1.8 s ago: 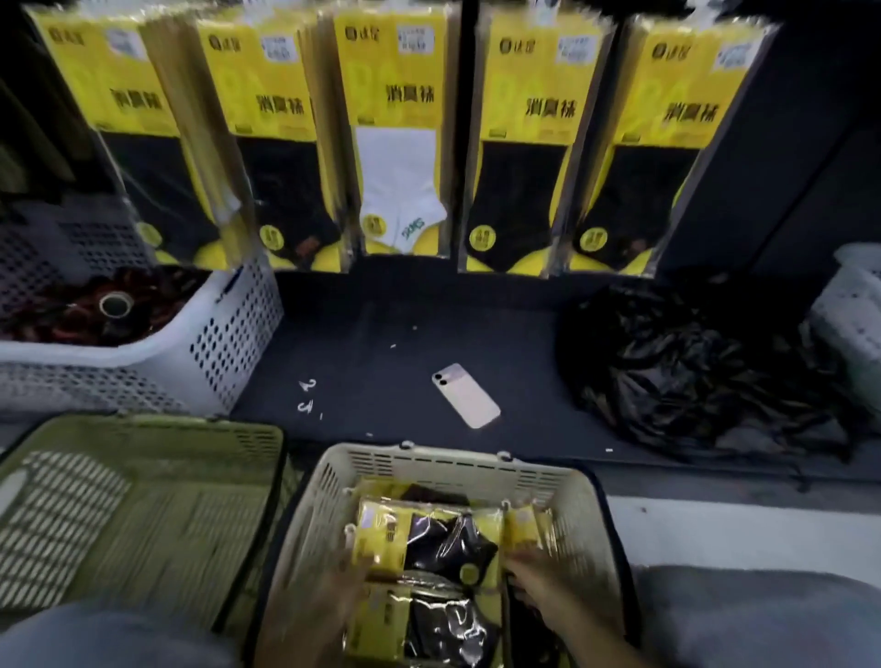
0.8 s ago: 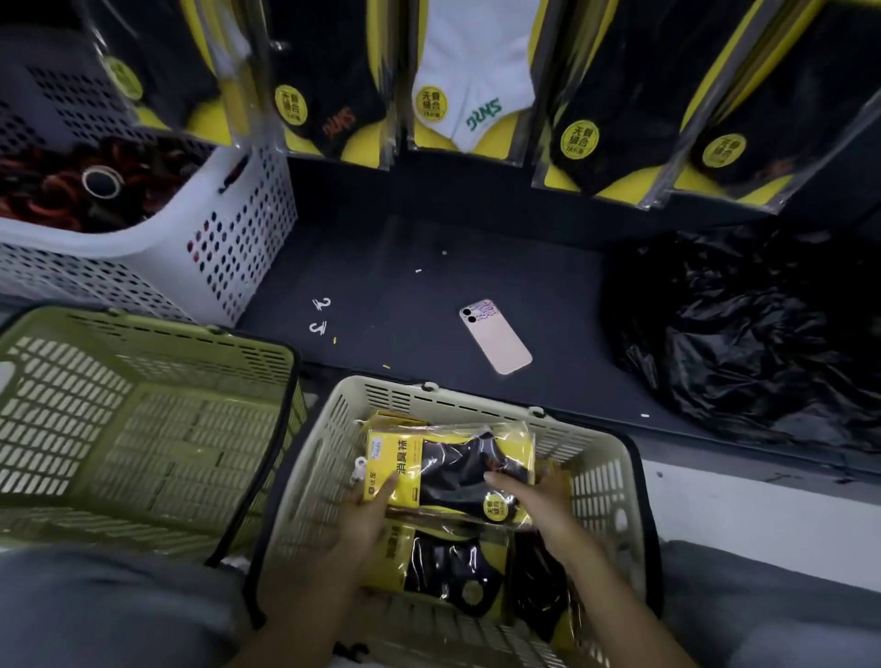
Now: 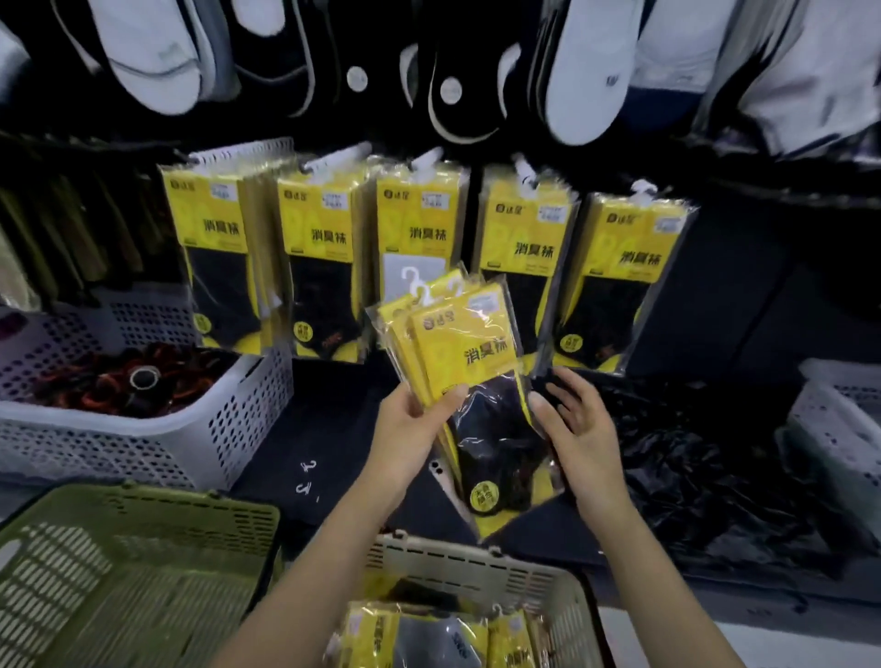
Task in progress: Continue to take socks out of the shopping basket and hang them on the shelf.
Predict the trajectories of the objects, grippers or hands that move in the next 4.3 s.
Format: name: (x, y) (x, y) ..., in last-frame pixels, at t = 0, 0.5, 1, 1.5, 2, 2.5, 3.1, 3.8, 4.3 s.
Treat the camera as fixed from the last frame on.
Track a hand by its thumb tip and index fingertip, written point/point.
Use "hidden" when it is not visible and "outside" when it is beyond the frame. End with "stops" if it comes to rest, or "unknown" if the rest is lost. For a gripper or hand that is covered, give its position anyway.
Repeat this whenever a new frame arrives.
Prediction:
black socks in yellow pack: (482, 406) (601, 381) (660, 322) (619, 288) (670, 232) (670, 232) hidden hidden hidden
gray lettered socks in yellow pack: hidden (518, 382) (523, 319) (522, 314) (559, 345) (657, 325) (621, 299) (642, 207) hidden
black socks in yellow pack: hidden hidden hidden hidden (513, 261) (511, 322) (515, 324) (614, 344) (635, 317)
white socks in yellow pack: hidden hidden hidden hidden hidden hidden hidden (524, 309) (506, 301)
left hand: (463, 387)/(458, 373) (548, 316)/(540, 314) (521, 248)/(515, 250) (525, 245)/(517, 240) (573, 266)/(554, 263) (492, 229)/(467, 258) (506, 240)/(500, 277) (506, 251)/(527, 268) (484, 237)/(503, 265)
right hand: (531, 397)/(546, 364) (617, 319)/(615, 315) (682, 263)/(685, 262) (647, 267)/(669, 277) (604, 256)/(600, 249) (706, 251)/(708, 243) (662, 255)/(680, 259) (666, 256)/(664, 249) (664, 232)/(658, 222)

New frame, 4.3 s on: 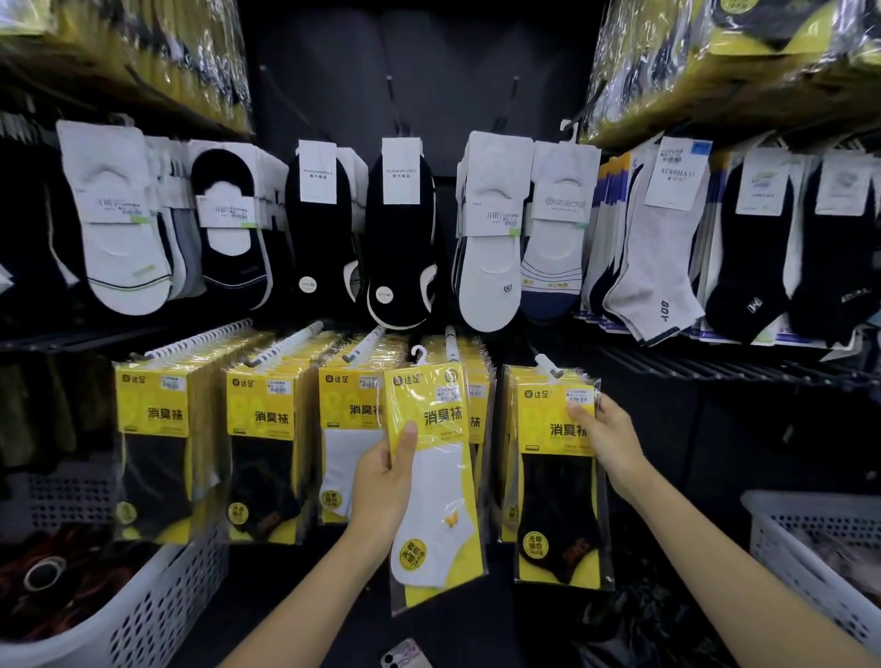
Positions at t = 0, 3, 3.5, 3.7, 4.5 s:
white socks in yellow pack: (434, 482) (551, 421) stops
black socks in yellow pack: hidden outside outside outside (512, 576)
left hand: (410, 422)/(430, 446) outside outside outside (490, 555)/(473, 525)
right hand: (569, 403)/(564, 394) outside outside outside (522, 512)/(518, 502)

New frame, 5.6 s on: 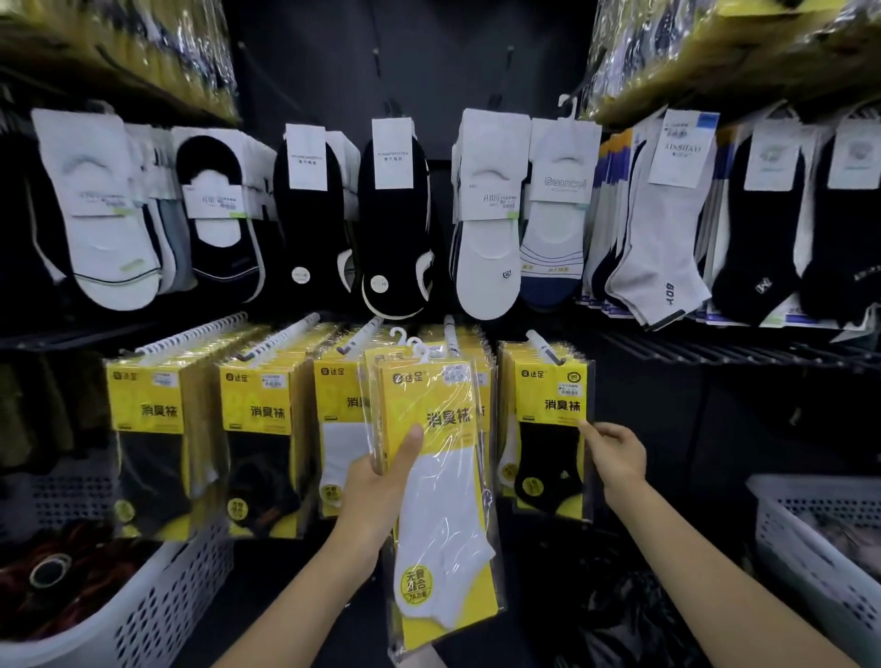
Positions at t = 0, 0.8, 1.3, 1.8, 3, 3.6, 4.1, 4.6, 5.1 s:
black socks in yellow pack: (551, 438) (547, 389) (547, 389) hidden hidden hidden hidden hidden hidden
white socks in yellow pack: (440, 503) (495, 545) (553, 470) (519, 455) (519, 455) hidden hidden hidden hidden
black socks in yellow pack: hidden (440, 524) (427, 507) (443, 523) (557, 466) (569, 380) hidden hidden hidden
plain gray socks in yellow pack: hidden hidden hidden hidden (414, 471) (525, 507) (564, 472) (542, 437) (535, 421)
left hand: (413, 427)/(423, 434) (430, 441)/(439, 469) (401, 430)/(396, 462) (428, 441)/(431, 469) (394, 417)/(376, 468) (515, 449)/(496, 495) (543, 440)/(516, 414) (531, 404)/(501, 384) (477, 568)/(465, 538)
right hand: (578, 420)/(588, 426) (531, 444)/(523, 435) (578, 392)/(570, 386) (581, 436)/(583, 443) (573, 399)/(569, 398) (552, 428)/(537, 424) (574, 404)/(567, 400) (550, 380)/(557, 387) (516, 540)/(527, 522)

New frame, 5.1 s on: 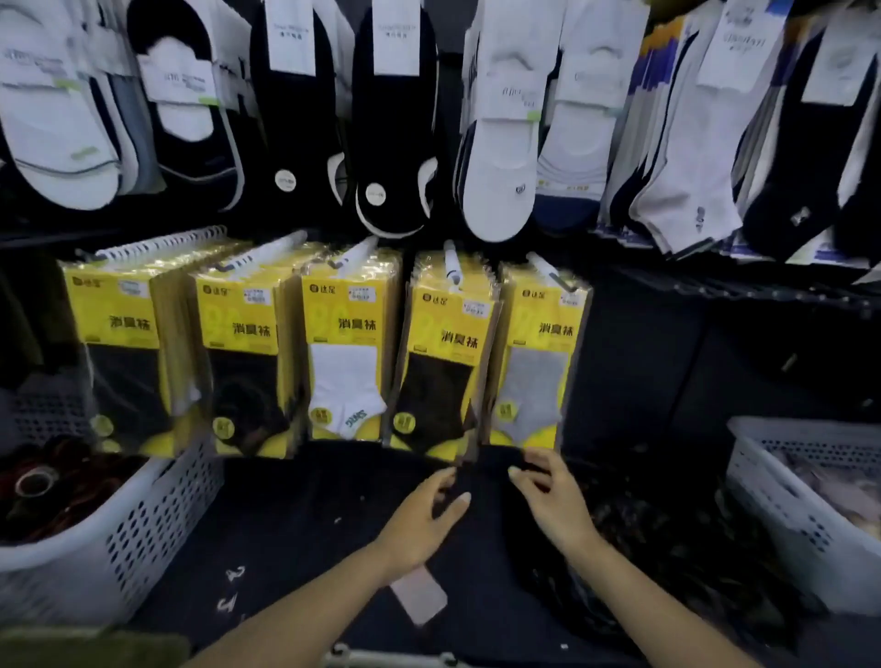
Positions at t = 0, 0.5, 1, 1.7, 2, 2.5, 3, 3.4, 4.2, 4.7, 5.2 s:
gray lettered socks in yellow pack: hidden outside outside outside (411, 551) (426, 501) (534, 479) (591, 409) (557, 365) stops
plain gray socks in yellow pack: hidden hidden hidden hidden hidden hidden (423, 481) (408, 411) (476, 436) (570, 444) (569, 397)
left hand: (469, 493)/(456, 466) outside outside outside/(309, 650) (370, 566)/(379, 561) (426, 497)/(421, 470) (421, 408)/(418, 452) (385, 356)/(361, 410) (469, 386)/(457, 408) (426, 371)/(430, 408) (408, 362)/(385, 409)
right hand: (509, 469)/(520, 452) outside outside (456, 663)/(455, 648) (491, 558)/(476, 541) (481, 459)/(478, 443) (547, 426)/(550, 423) (614, 365)/(611, 367) (558, 373)/(540, 388) (600, 365)/(588, 360) (582, 322)/(575, 324)

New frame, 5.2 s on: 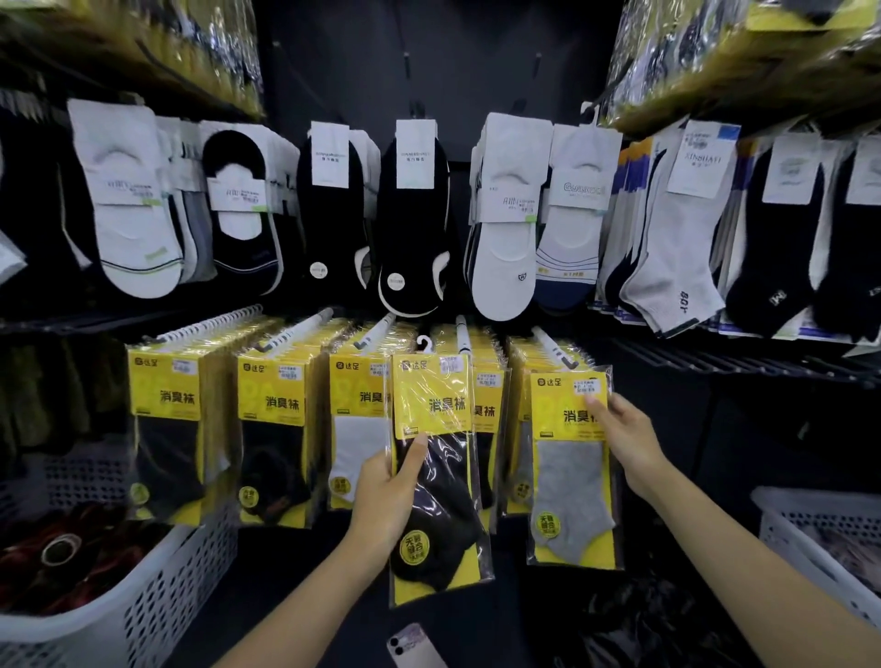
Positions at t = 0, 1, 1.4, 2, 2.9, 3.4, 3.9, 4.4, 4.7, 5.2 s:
plain gray socks in yellow pack: (573, 468) (528, 407) (528, 407) hidden hidden hidden hidden hidden hidden hidden
black socks in yellow pack: (438, 475) (576, 491) (589, 491) (555, 444) (554, 419) stops
black socks in yellow pack: hidden hidden hidden hidden outside outside outside outside (467, 660) (462, 644)
left hand: (423, 434)/(403, 479) (553, 450)/(532, 426) (572, 459)/(553, 426) (537, 462)/(506, 440) outside outside outside outside outside (448, 604)/(442, 598)
right hand: (584, 394)/(579, 395) (596, 435)/(593, 432) (615, 435)/(612, 433) (580, 433)/(594, 438) outside outside outside outside (532, 648)/(508, 656) (497, 602)/(489, 554)

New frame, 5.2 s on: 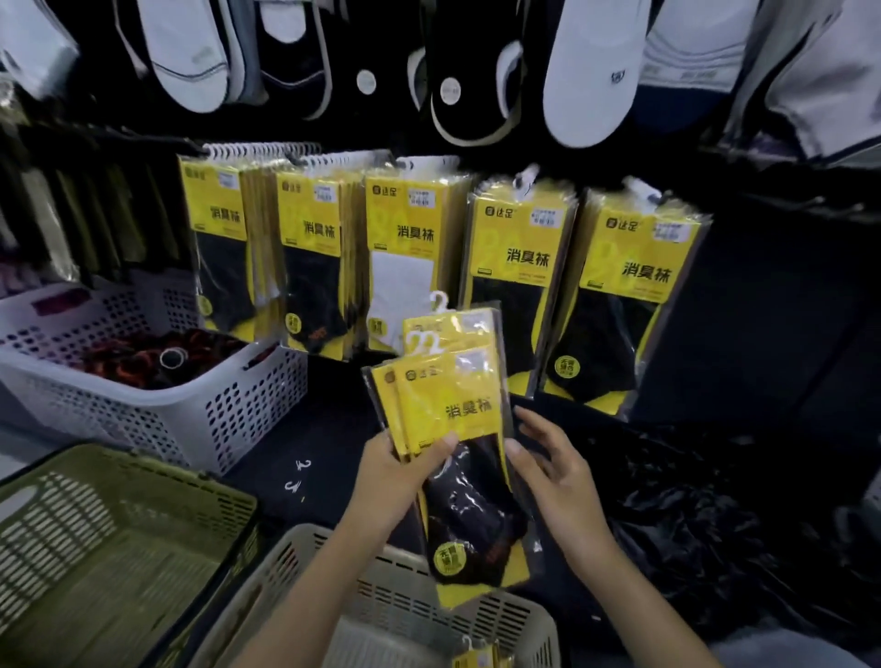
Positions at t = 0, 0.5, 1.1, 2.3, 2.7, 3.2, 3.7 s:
black socks in yellow pack: (461, 475) (593, 435) (565, 399) (640, 348) (615, 310) (632, 318) (625, 283)
bunch of yellow black-sock packs: hidden (490, 406) (500, 289) (486, 336) (500, 330) (504, 336) (530, 356)
left hand: (455, 439)/(450, 433) (500, 320)/(518, 319) (525, 310)/(510, 290) (468, 261)/(475, 258) (479, 257)/(489, 263) (483, 260)/(489, 267) (525, 278)/(521, 272)
right hand: (505, 447)/(510, 406) (625, 352)/(611, 333) (600, 344)/(590, 326) (682, 236)/(679, 234) (656, 225)/(658, 224) (664, 223)/(660, 214) (636, 262)/(637, 263)

